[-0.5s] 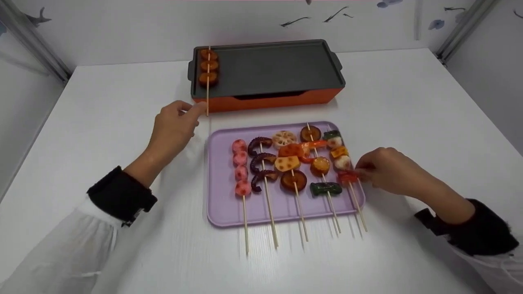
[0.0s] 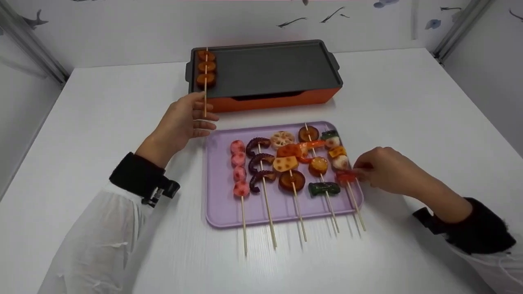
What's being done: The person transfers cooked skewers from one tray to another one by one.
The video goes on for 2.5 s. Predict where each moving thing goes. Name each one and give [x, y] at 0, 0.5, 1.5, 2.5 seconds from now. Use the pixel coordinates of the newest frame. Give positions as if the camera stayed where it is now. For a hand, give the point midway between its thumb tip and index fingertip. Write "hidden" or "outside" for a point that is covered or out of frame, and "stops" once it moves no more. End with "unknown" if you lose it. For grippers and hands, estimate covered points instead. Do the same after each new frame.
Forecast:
skewer with three brown round slices: [206, 80] [206, 80] [201, 129] [220, 189]
left hand: [212, 103] [216, 103] [212, 171] [230, 230]

